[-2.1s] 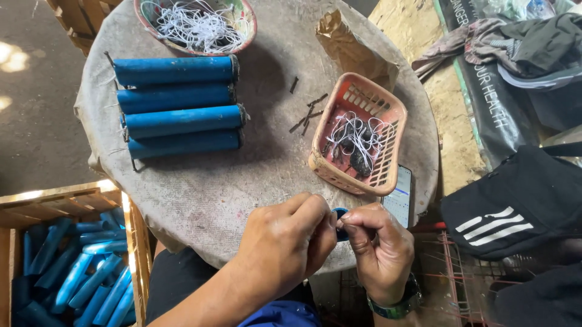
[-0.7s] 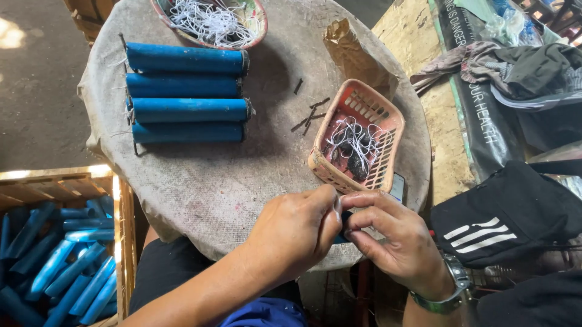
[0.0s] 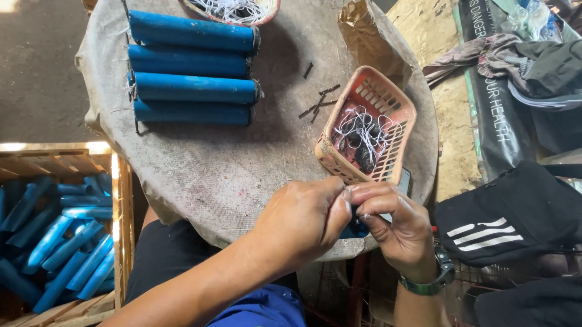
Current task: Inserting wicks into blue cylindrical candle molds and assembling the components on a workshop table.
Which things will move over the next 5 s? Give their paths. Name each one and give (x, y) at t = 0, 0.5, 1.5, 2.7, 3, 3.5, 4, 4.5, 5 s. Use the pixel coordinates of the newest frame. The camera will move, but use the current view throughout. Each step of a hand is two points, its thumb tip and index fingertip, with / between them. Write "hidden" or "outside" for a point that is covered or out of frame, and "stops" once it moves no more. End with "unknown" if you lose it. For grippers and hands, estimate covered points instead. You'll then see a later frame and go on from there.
blue cylindrical candle mold: (355, 227) (355, 226) (345, 222) (346, 215) (339, 205) (326, 197) (323, 196) (330, 197) (354, 211)
thin rusty metal pin: hidden hidden hidden (343, 210) (330, 202) (325, 192) (327, 192) (335, 188) hidden
left hand: (350, 200)/(336, 210) (351, 199)/(335, 208) (339, 175)/(337, 203) (324, 185)/(315, 217) (313, 180)/(317, 212) (309, 167)/(305, 196) (308, 173)/(301, 189) (320, 165)/(314, 179) (352, 184)/(340, 196)
right hand: (365, 215)/(360, 214) (362, 209)/(359, 213) (365, 210)/(362, 216) (347, 229)/(344, 200) (352, 208)/(333, 188) (338, 198)/(324, 178) (320, 205)/(305, 184) (374, 218)/(331, 165) (369, 214)/(364, 205)

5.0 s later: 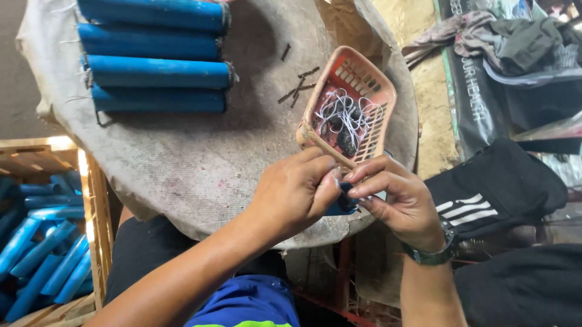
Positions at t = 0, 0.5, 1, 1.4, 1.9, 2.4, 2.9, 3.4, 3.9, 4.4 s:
blue cylindrical candle mold: (342, 200) (339, 198) (338, 199) (333, 191) (306, 219) (307, 216) (307, 218) (346, 198) (312, 201) (330, 211)
thin rusty metal pin: hidden hidden hidden (343, 186) (318, 226) (325, 232) (327, 237) (350, 223) (371, 211) (389, 200)
left hand: (339, 173)/(327, 185) (330, 168)/(320, 178) (332, 166)/(319, 183) (323, 168)/(314, 186) (293, 213)/(277, 236) (304, 231)/(288, 244) (303, 234)/(285, 248) (279, 221)/(267, 169) (266, 227)/(261, 180) (267, 227)/(259, 175)
right hand: (357, 202)/(352, 193) (350, 188)/(350, 187) (344, 173)/(343, 177) (357, 207)/(350, 157) (307, 249)/(321, 210) (316, 254)/(328, 213) (312, 259)/(328, 219) (408, 207)/(392, 183) (357, 204)/(348, 196) (338, 226)/(335, 190)

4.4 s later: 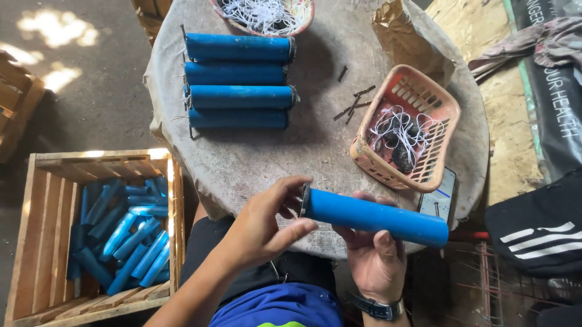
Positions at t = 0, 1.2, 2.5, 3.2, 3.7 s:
blue cylindrical candle mold: (375, 218) (375, 205) (383, 166) (235, 71) (241, 66)
left hand: (315, 225)/(310, 180) (313, 222)/(309, 184) (311, 213)/(303, 171) (127, 240)/(123, 226) unknown
right hand: (382, 232)/(381, 200) (394, 216)/(382, 188) (375, 174)/(377, 133) (234, 80)/(216, 49) (221, 109)/(198, 86)

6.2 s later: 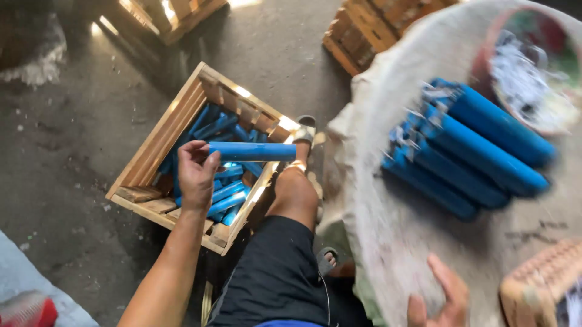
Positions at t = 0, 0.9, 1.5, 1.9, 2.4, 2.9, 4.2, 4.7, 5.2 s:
blue cylindrical candle mold: (252, 152) outside outside stops
left hand: (218, 155)/(204, 147) outside outside outside/(479, 296) outside outside outside unknown
right hand: (416, 295)/(435, 272) outside outside outside outside outside outside outside outside

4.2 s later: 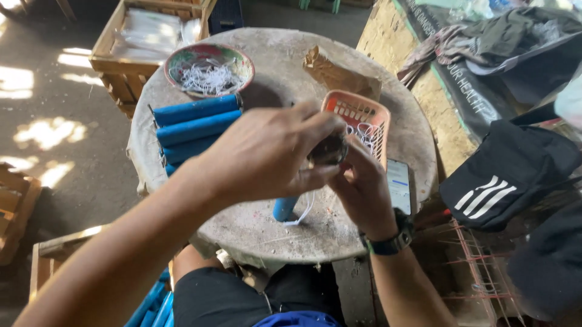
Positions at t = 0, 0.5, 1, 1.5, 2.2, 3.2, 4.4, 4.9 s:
blue cylindrical candle mold: (285, 208) (285, 208) (285, 208) (285, 208) (285, 208) (284, 212) (369, 166) (326, 196)
black round cap with white wick: (327, 151) (334, 82) (304, 97) (301, 158) (294, 174) (297, 178) (407, 147) (367, 173)
left hand: (333, 176)/(336, 128) (334, 120)/(329, 57) (306, 128)/(306, 78) (305, 179)/(310, 137) (292, 189)/(297, 158) (298, 197)/(301, 164) (336, 202)/(324, 195) (321, 183)/(307, 180)
right hand: (321, 169)/(321, 159) (318, 163)/(318, 160) (307, 164)/(308, 162) (304, 193)/(310, 173) (298, 199)/(308, 172) (292, 199)/(299, 172) (405, 158)/(390, 140) (331, 198)/(324, 191)

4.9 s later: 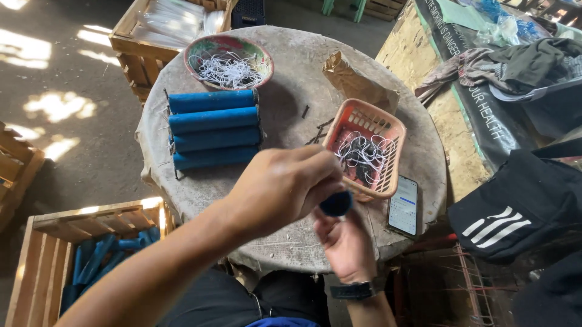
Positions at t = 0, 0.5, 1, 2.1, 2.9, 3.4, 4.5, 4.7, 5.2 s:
blue cylindrical candle mold: (336, 203) (311, 211) (343, 226) (336, 217) (334, 203) (333, 202) (340, 209) (341, 210) (339, 216)
black round cap with white wick: (388, 184) (348, 203) (313, 219) (312, 223) hidden hidden hidden hidden hidden
thin rusty metal pin: hidden hidden (322, 140) (312, 156) (337, 194) (336, 194) (344, 199) (344, 200) hidden
left hand: (344, 187)/(331, 183) (329, 194)/(317, 187) (351, 180)/(350, 181) (311, 165)/(326, 131) (324, 198)/(326, 200) (323, 196)/(325, 198) (332, 202)/(333, 202) (333, 202)/(334, 202) (326, 198)/(325, 202)
right hand: (343, 205)/(336, 197) (336, 205)/(331, 187) (372, 223)/(373, 226) (351, 202)/(356, 205) (348, 186)/(344, 184) (347, 186)/(344, 183) (352, 193)/(349, 191) (350, 195)/(347, 194) (341, 198)/(343, 202)

